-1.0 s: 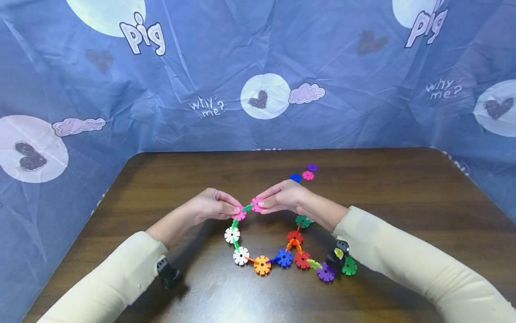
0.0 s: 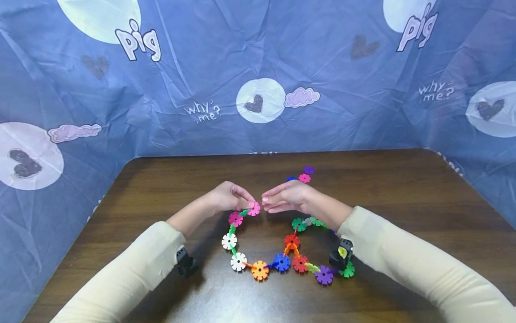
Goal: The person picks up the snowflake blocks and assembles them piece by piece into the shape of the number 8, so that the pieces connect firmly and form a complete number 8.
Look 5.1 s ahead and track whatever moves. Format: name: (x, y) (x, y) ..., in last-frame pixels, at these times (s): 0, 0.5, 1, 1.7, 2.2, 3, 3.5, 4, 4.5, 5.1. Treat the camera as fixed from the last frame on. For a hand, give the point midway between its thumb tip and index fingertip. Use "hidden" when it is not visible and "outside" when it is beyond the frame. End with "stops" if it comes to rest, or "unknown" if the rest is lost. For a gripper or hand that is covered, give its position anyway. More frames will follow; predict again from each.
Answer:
pink snowflake block: (254, 209) (252, 205) (253, 205) (253, 205) (251, 204) (251, 202) (249, 200) (250, 204) stops
pink snowflake block: (305, 179) (305, 179) (303, 179) (316, 186) (273, 204) (259, 202) (257, 197) (257, 200) (259, 204) (261, 207)
right hand: (262, 196) (295, 167) (297, 179) (312, 184) (274, 203) (260, 204) (257, 200) (258, 202) (266, 192) (287, 179)

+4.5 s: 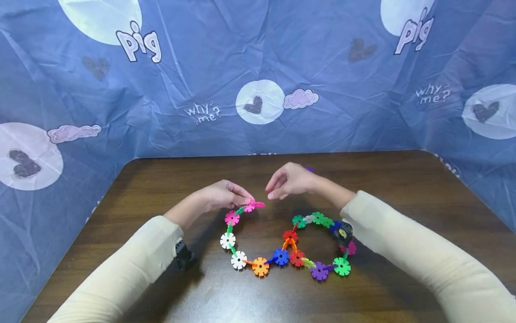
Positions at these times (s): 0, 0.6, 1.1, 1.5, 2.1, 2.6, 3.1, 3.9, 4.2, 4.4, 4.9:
blue snowflake block: hidden (290, 182) (289, 186) (285, 195) (272, 208) (272, 209) (271, 209) (265, 207) stops
left hand: (250, 200) (251, 202) (251, 202) (250, 202) (251, 204) (251, 204) (251, 203) (247, 202) (253, 199) (258, 198) (260, 202)
right hand: (266, 193) (286, 180) (288, 183) (282, 192) (274, 205) (273, 206) (272, 205) (266, 202) stops

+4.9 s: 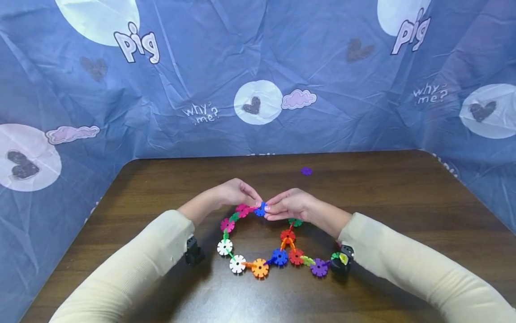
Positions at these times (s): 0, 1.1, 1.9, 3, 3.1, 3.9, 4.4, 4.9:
purple snowflake block: (306, 171) (306, 171) (299, 181) (267, 209) (266, 209) (264, 204) (265, 205) (266, 208)
right hand: (263, 205) (306, 170) (295, 183) (266, 209) (266, 209) (262, 203) (282, 202) (290, 233)

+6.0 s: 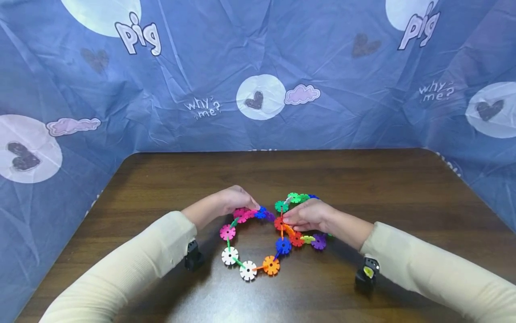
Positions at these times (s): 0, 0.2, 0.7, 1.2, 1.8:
multicolored snowflake block assembly: (284, 230) (284, 230) (283, 227) (284, 222) (284, 219)
pink snowflake block: (240, 214) (242, 215) (244, 215) (244, 214) (254, 241)
pink snowflake block: (250, 214) (251, 214) (253, 214) (254, 211) (259, 231)
blue snowflake block: (261, 213) (263, 214) (264, 212) (264, 211) (265, 224)
left hand: (257, 207) (259, 208) (259, 206) (260, 205) (258, 220)

